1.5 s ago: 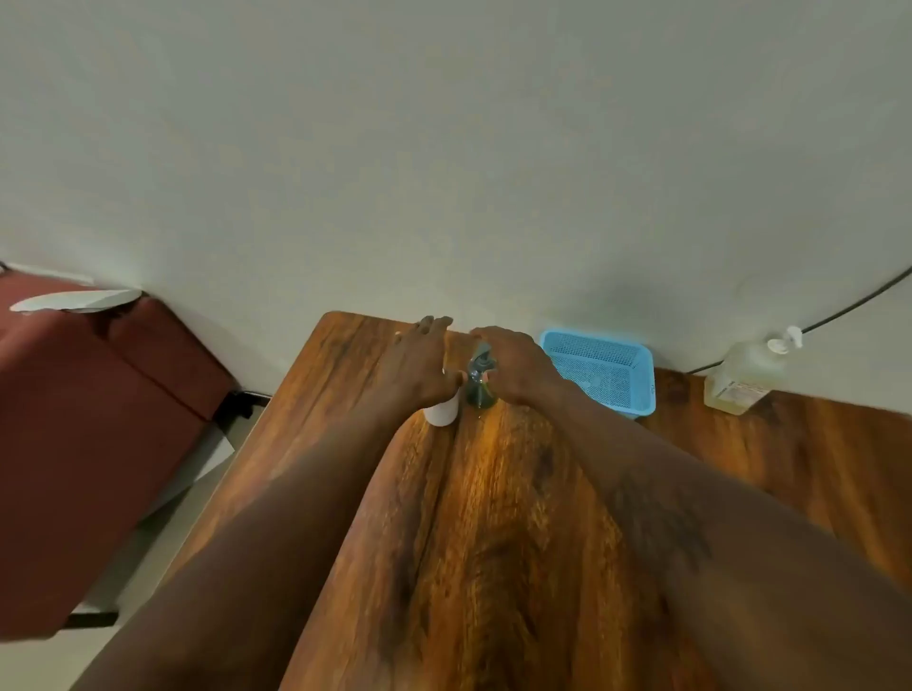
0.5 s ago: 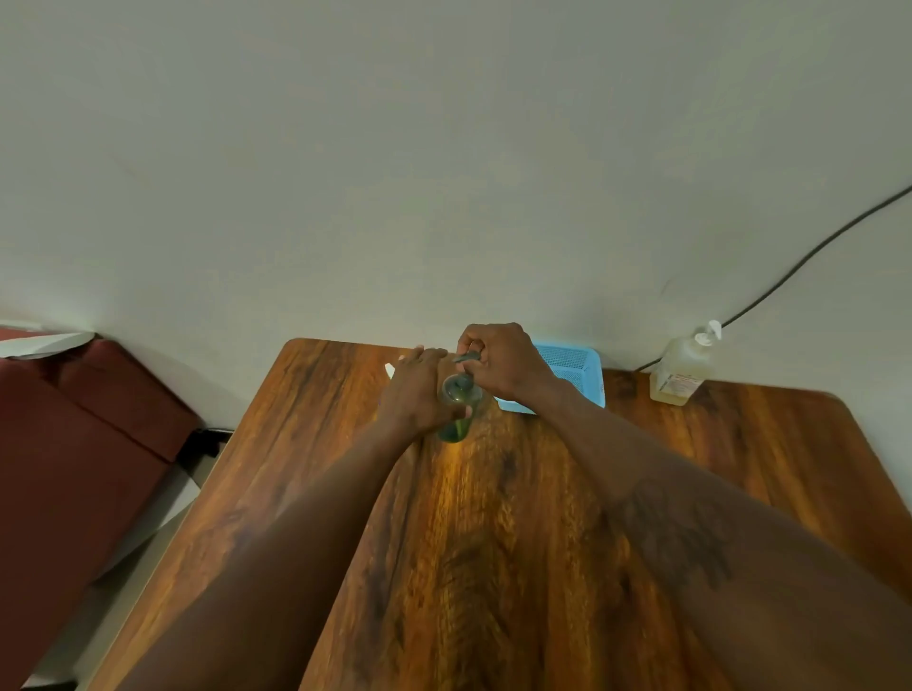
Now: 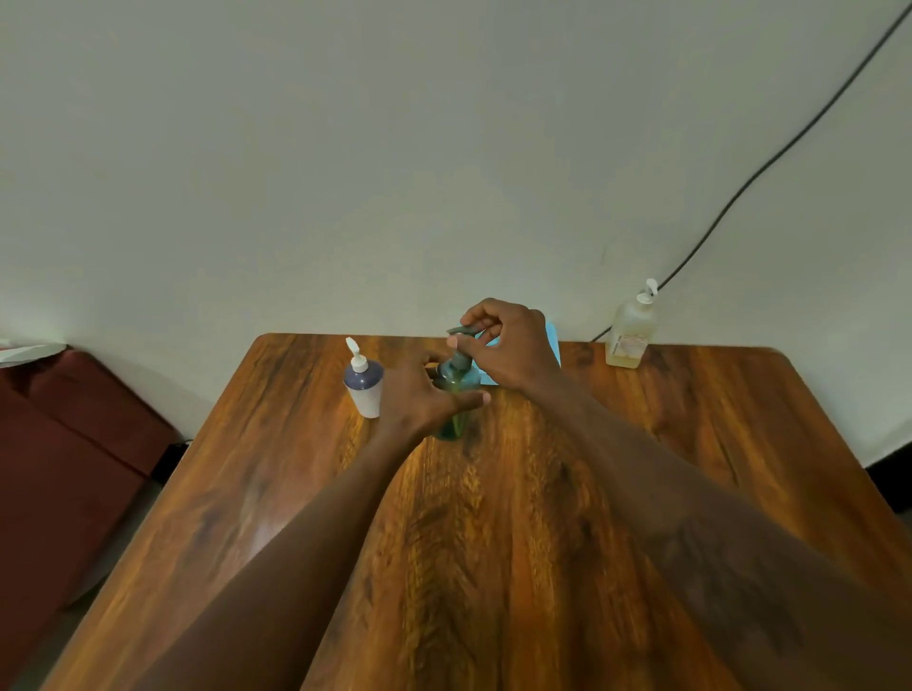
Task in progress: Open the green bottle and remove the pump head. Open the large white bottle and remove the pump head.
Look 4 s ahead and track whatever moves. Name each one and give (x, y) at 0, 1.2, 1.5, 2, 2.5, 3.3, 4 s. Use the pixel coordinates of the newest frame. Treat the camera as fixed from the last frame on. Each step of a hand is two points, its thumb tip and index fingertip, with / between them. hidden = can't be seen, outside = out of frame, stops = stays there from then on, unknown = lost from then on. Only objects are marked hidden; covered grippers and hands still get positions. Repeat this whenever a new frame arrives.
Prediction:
green bottle: (455, 400) (494, 495) (481, 507) (475, 525) (477, 531) (464, 526) (465, 535)
dark green pump head with yellow tube: (463, 342) (513, 455) (493, 458) (488, 479) (502, 482) (531, 525) (519, 547)
left hand: (495, 396)/(454, 363) (526, 494)/(499, 453) (512, 505)/(480, 457) (507, 528)/(482, 481) (505, 535)/(478, 483) (488, 542)/(453, 488) (499, 548)/(459, 477)
right hand: (451, 348)/(466, 332) (484, 470)/(511, 456) (488, 485)/(500, 421) (480, 501)/(486, 446) (495, 494)/(497, 455) (523, 519)/(528, 509) (514, 531)/(529, 523)

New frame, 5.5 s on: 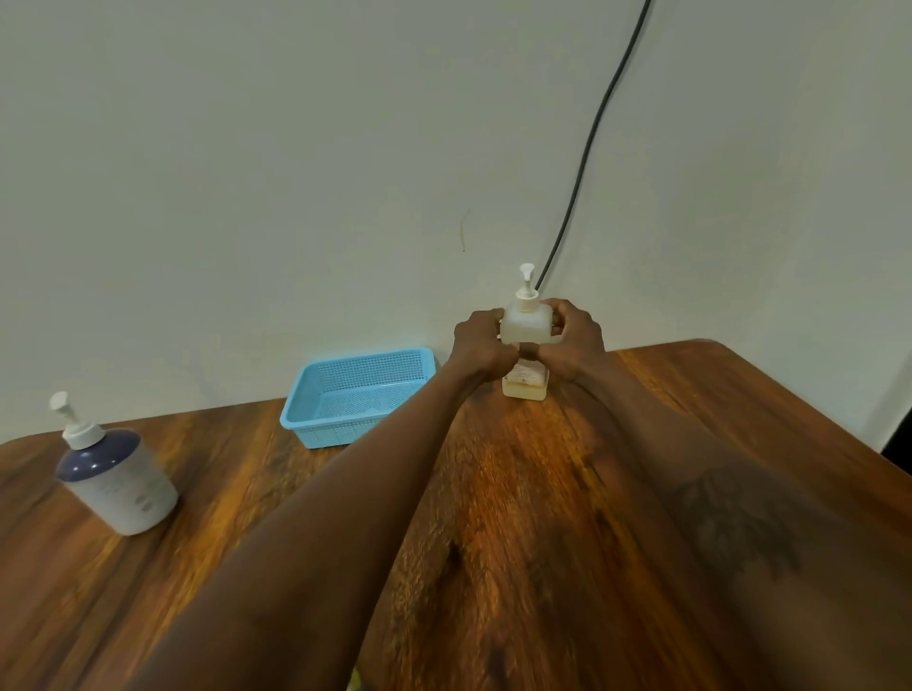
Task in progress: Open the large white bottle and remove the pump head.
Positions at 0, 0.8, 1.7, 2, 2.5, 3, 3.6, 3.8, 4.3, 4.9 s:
large white bottle: (526, 350) (430, 583) outside outside outside outside (408, 689) (415, 682) (437, 674) (432, 688)
white pump head: (527, 289) (417, 393) (288, 626) (322, 573) (355, 562) (375, 559) (434, 473) (606, 352) (584, 557) (551, 641)
left hand: (522, 356)/(510, 322) (463, 554)/(408, 426) outside/(335, 557) outside/(343, 551) outside/(356, 534) outside/(364, 522) (428, 660)/(382, 541) (434, 652)/(387, 540) (456, 659)/(403, 540) (444, 676)/(389, 523)
right hand: (512, 350)/(541, 308) (428, 489)/(438, 400) (281, 680)/(330, 471) (300, 600)/(359, 497) (340, 597)/(372, 463) (359, 586)/(377, 462) (410, 450)/(465, 314) (556, 329)/(673, 204) (561, 551)/(598, 526) (546, 620)/(571, 620)

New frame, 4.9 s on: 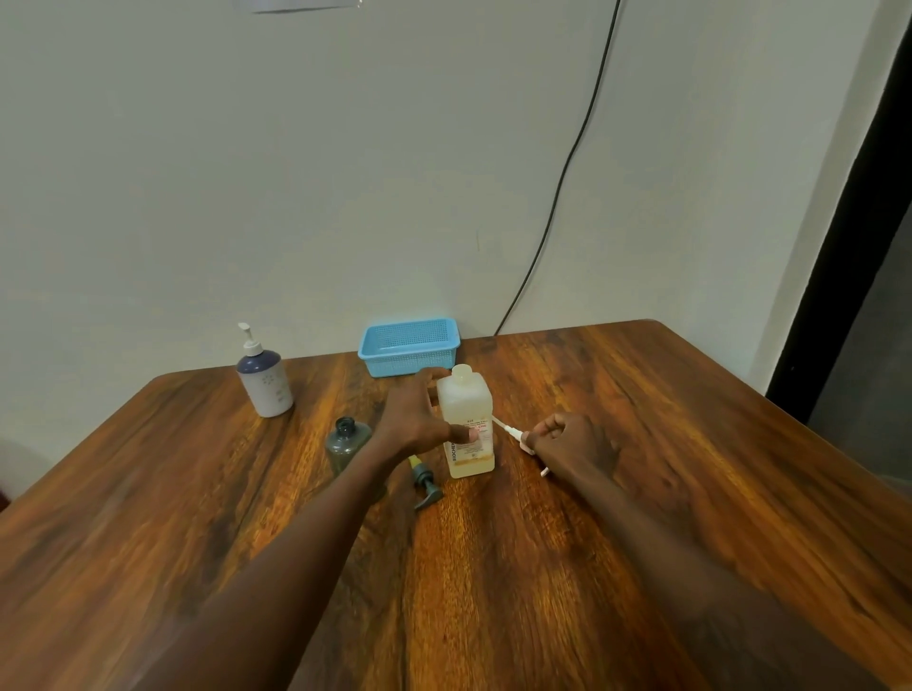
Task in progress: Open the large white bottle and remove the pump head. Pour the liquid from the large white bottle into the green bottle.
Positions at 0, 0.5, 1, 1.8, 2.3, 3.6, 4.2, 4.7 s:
green bottle: (349, 452) (349, 452) (330, 454) (326, 446) (324, 449) stops
large white bottle: (467, 423) (466, 423) (453, 425) (426, 388) (421, 390) stops
white pump head: (524, 440) (543, 473) stops
left hand: (471, 434)/(442, 375) (388, 443)/(353, 383) (378, 442)/(341, 408) (392, 434)/(356, 384) (392, 439)/(357, 386) (391, 445)/(360, 394) stops
right hand: (522, 431)/(536, 433) (457, 438)/(468, 375) (427, 428)/(455, 374) (412, 414)/(423, 350) (411, 407)/(415, 353) stops

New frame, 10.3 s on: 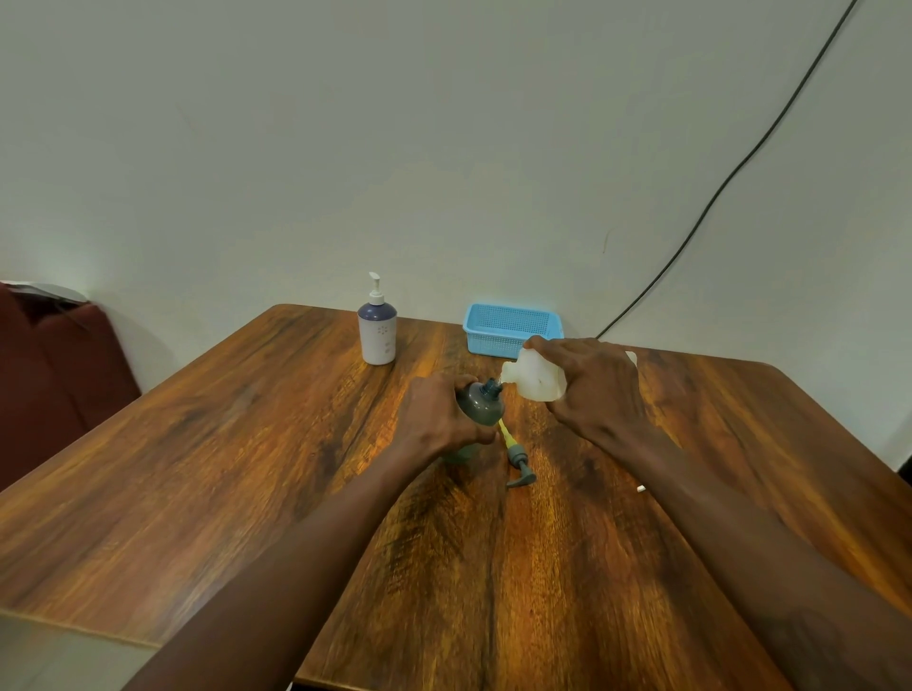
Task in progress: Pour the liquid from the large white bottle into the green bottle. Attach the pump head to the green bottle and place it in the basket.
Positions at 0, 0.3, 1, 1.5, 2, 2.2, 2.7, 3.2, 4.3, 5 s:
green bottle: (475, 417) (475, 418) (473, 419) (477, 418) (490, 416) (491, 414) (492, 409) (440, 419) (442, 420) (460, 401)
dark green pump head with yellow tube: (517, 456) (517, 456) (517, 456) (517, 456) (517, 456) (517, 456) (517, 456) (509, 457) (474, 323) (473, 332)
large white bottle: (540, 376) (540, 376) (539, 376) (542, 378) (566, 406) (566, 408) (572, 408) stops
left hand: (499, 429)/(482, 382) (499, 430)/(483, 384) (499, 432)/(482, 385) (502, 431)/(487, 389) (521, 420)/(495, 379) (519, 419)/(494, 376) (520, 416)/(492, 375) (464, 422)/(439, 381) (468, 425)/(441, 377) (491, 397)/(467, 359)
right hand: (548, 393)/(539, 339) (549, 393)/(539, 339) (548, 393)/(537, 339) (541, 395)/(539, 342) (539, 404)/(576, 356) (545, 402)/(586, 360) (547, 390)/(593, 339) (516, 468)/(497, 463) (468, 334)/(474, 305) (471, 355)/(464, 329)

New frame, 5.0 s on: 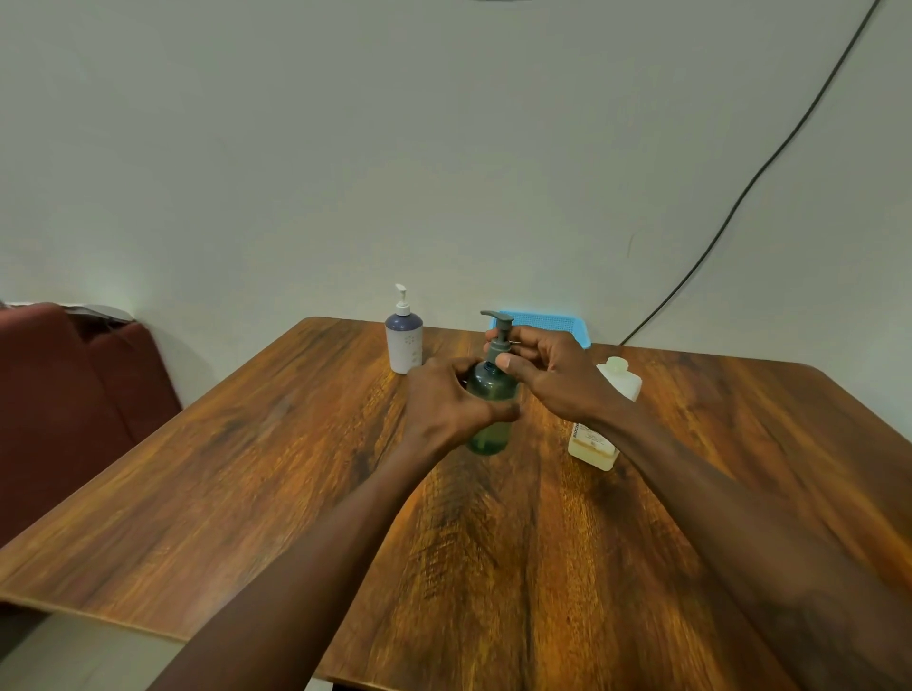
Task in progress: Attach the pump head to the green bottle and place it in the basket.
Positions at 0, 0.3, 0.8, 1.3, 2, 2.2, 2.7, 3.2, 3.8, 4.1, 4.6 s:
green bottle: (489, 407) (492, 408) (503, 400) (514, 394) (515, 393) (518, 391) (543, 359) (579, 291) (572, 320) (571, 326) (563, 326)
dark green pump head with yellow tube: (500, 339) (507, 341) (514, 332) (530, 323) (524, 328) (527, 323) (550, 296) (587, 249) (574, 289) (572, 296) (567, 303)
left hand: (520, 403)/(494, 366) (525, 402)/(497, 376) (534, 393)/(503, 357) (547, 387)/(517, 349) (548, 388)/(520, 352) (551, 385)/(521, 350) (553, 338)/(540, 340) (604, 287)/(576, 279) (590, 326)/(563, 318) (589, 333)/(561, 323) (502, 298)/(471, 269)
right hand: (498, 362)/(491, 336) (479, 359)/(516, 352) (494, 347)/(522, 297) (500, 329)/(524, 297) (518, 355)/(519, 308) (511, 346)/(524, 306) (532, 303)/(569, 256) (569, 263)/(583, 257) (560, 303)/(571, 299) (558, 312)/(571, 303) (538, 282)/(553, 262)

